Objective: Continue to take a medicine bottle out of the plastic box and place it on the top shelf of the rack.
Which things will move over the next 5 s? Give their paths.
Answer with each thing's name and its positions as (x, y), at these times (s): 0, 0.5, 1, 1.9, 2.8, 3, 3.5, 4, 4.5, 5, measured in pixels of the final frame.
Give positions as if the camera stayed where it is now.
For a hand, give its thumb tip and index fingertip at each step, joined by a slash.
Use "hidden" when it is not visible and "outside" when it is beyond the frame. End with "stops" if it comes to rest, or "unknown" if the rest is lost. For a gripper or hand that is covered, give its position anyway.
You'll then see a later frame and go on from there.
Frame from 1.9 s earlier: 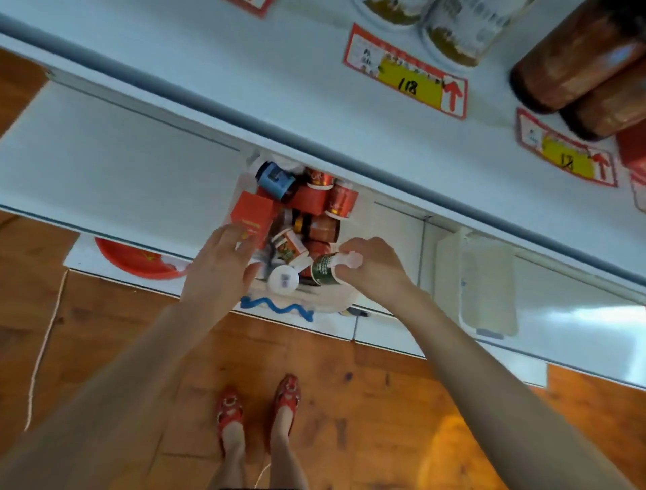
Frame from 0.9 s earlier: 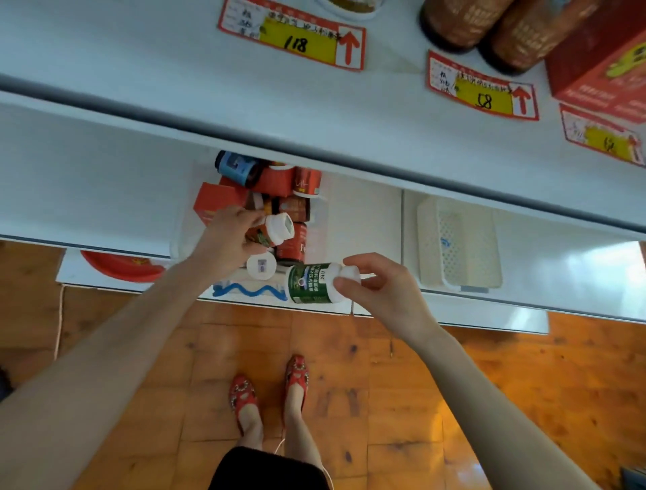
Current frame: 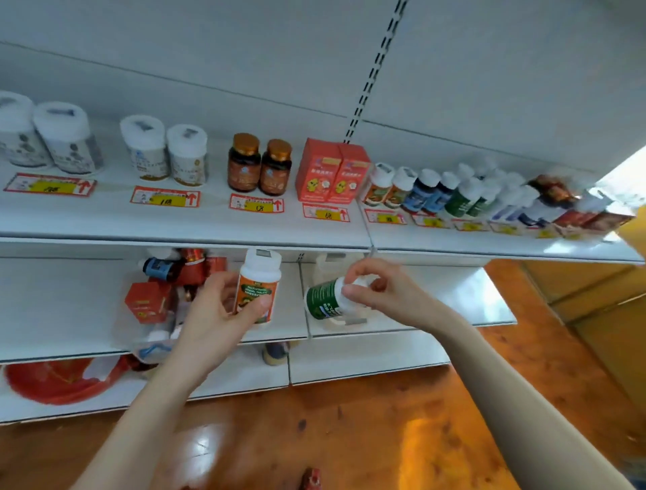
white bottle with green label: (334, 298) (517, 269) (532, 196) (487, 167) (522, 166) (522, 166) hidden hidden hidden hidden
white bottle with orange label: (257, 286) (471, 263) (490, 192) (490, 146) (501, 158) (487, 157) (408, 148) (377, 162) stops
left hand: (267, 298)/(251, 272) (469, 275)/(460, 256) (493, 203)/(478, 185) (503, 151)/(472, 141) (501, 162)/(500, 151) (488, 168)/(479, 158) (407, 229)/(369, 255) (408, 229)/(367, 218) (399, 238)/(381, 246) (281, 316)/(269, 320)
right hand: (342, 290)/(346, 287) (537, 252)/(534, 241) (556, 173)/(552, 171) (486, 149)/(489, 148) (501, 129)/(489, 134) (492, 130)/(481, 131) (409, 128)/(400, 119) (377, 151)/(368, 145) (384, 134)/(378, 149) (231, 155)/(220, 158)

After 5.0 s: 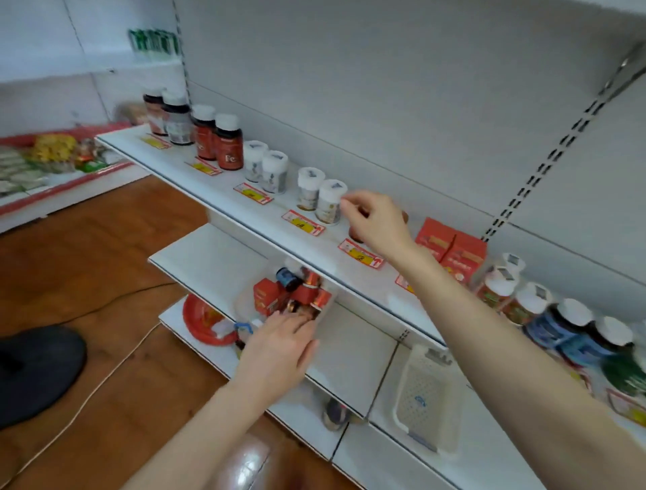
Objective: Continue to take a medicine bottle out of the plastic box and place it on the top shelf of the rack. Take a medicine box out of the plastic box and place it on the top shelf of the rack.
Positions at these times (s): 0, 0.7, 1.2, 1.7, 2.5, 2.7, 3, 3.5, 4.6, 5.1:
white bottle with gold-trimmed label: (271, 334) (271, 334) (271, 334) (273, 328) (279, 320) (270, 317) (259, 292) (249, 209) (338, 135) (331, 161)
red medicine box with yellow cartoon: (268, 296) (268, 296) (268, 296) (268, 296) (271, 298) (264, 303) (241, 282) (210, 213) (243, 188) (250, 187)
left hand: (315, 340)/(309, 341) (207, 308)/(202, 315) (229, 303)/(228, 294) (239, 308)/(240, 292) (270, 301)/(276, 283) (266, 301)/(268, 281) (246, 275)/(248, 254) (215, 205)/(212, 179) (249, 178)/(240, 155) (260, 179)/(247, 150)
right hand: (344, 201)/(339, 202) (262, 288)/(265, 288) (269, 315)/(278, 321) (265, 323)/(278, 321) (286, 319)/(296, 310) (284, 316)/(285, 308) (281, 287)/(277, 272) (259, 211)/(268, 187) (341, 133)/(344, 111) (327, 163)/(325, 148)

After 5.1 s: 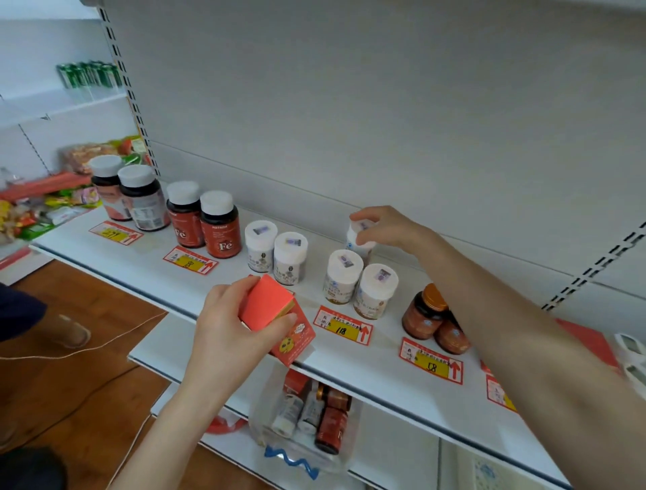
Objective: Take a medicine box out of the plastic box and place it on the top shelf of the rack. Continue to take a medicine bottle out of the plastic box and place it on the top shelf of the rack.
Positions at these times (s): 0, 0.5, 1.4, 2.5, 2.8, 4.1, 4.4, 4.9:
red medicine box with yellow cartoon: (277, 318) (282, 306) (381, 359) (557, 270) (526, 295) (517, 307) stops
left hand: (293, 310)/(262, 266) (288, 290)/(261, 253) (365, 384)/(371, 332) (477, 459)/(454, 443) (479, 465)/(461, 438) (328, 481)/(326, 459) (260, 468)/(259, 453) (261, 431)/(261, 402)
right hand: (357, 241)/(347, 217) (364, 222)/(352, 209) (384, 388)/(405, 352) (581, 264)/(582, 240) (541, 292)/(537, 273) (450, 377)/(447, 368) (362, 437)/(363, 426) (314, 424)/(323, 406)

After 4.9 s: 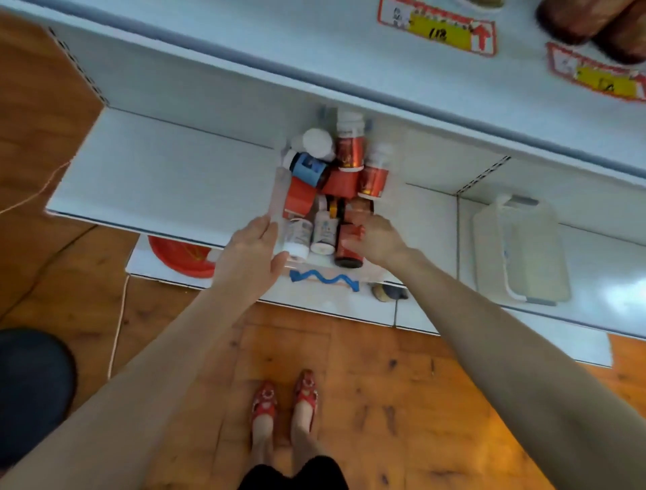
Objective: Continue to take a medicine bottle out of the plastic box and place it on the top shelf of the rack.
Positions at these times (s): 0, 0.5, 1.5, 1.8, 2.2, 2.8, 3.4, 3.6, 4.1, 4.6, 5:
dark Fe bottle with red label and white cap: (349, 245) (346, 251) (346, 226) (413, 228) (418, 234) (415, 234) (479, 252) (616, 207) hidden outside outside
amber bottle with gold cap: (353, 210) (353, 210) (353, 210) (353, 210) (353, 225) (358, 224) (351, 260) (374, 223) hidden hidden outside
left hand: (279, 256)/(269, 225) (284, 251)/(263, 238) (287, 246)/(272, 216) (330, 234)/(323, 219) (340, 232)/(336, 210) (352, 228)/(342, 221) (347, 245)/(331, 206) (366, 197)/(343, 121) unknown
right hand: (343, 239)/(346, 219) (321, 254)/(341, 238) (345, 235)/(352, 227) (411, 246)/(422, 228) (415, 252)/(425, 234) (409, 256)/(425, 232) (540, 341)/(479, 252) unknown

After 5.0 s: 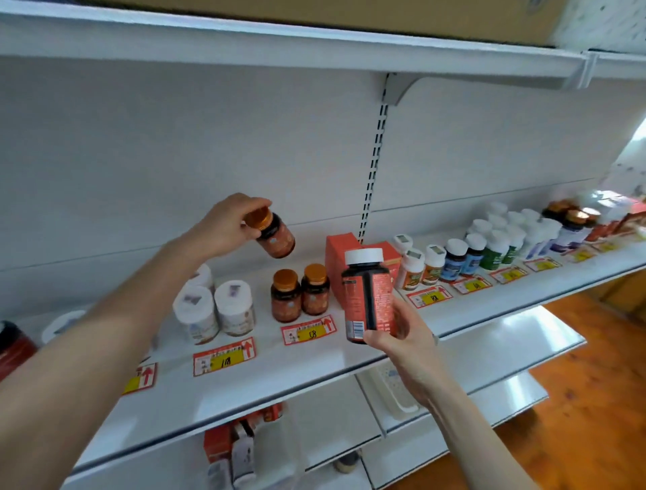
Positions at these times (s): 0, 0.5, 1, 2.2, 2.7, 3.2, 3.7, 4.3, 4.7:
dark Fe bottle with red label and white cap: (366, 297) (350, 303) (353, 308) (293, 372) (185, 455) outside outside outside outside
amber bottle with gold cap: (271, 231) (275, 266) (276, 273) (278, 267) stops
left hand: (256, 230)/(267, 199) (269, 260)/(288, 238) (273, 268)/(289, 246) (299, 389)/(271, 329) (157, 445)/(134, 430) outside outside outside outside
right hand: (360, 343)/(369, 299) (341, 346)/(354, 306) (345, 350)/(357, 313) (318, 372)/(307, 344) (205, 353)/(189, 347) outside outside outside outside

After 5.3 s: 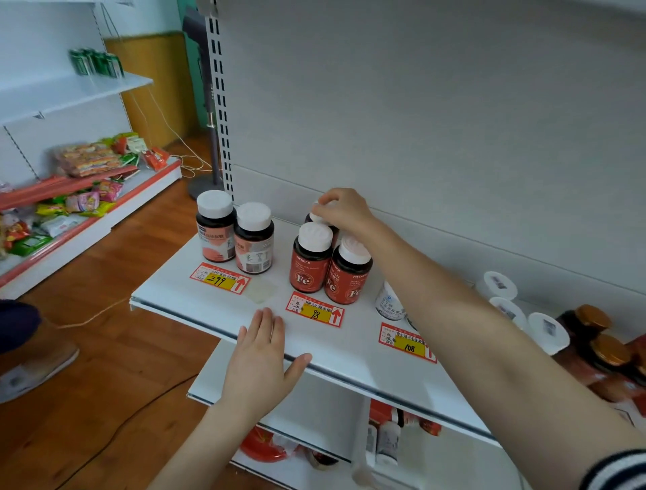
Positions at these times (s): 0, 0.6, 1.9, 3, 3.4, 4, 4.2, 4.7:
white bottle with black and grey label: (389, 443) (389, 443) (389, 443) (471, 455) (502, 481) (490, 486) outside outside
white bottle with shiny red label: (430, 427) (430, 427) (430, 427) (430, 427) (426, 441) (429, 447) (441, 462) outside
left hand: (306, 337)/(271, 346) (318, 363)/(295, 350) (380, 484)/(359, 462) (415, 441)/(408, 433) (443, 436)/(420, 418) (442, 438)/(422, 429) (451, 455)/(433, 443) outside
right hand: (314, 207)/(317, 203) (415, 244)/(410, 238) (411, 458)/(419, 454) (477, 469)/(486, 451) outside/(519, 487) outside/(505, 485) outside outside

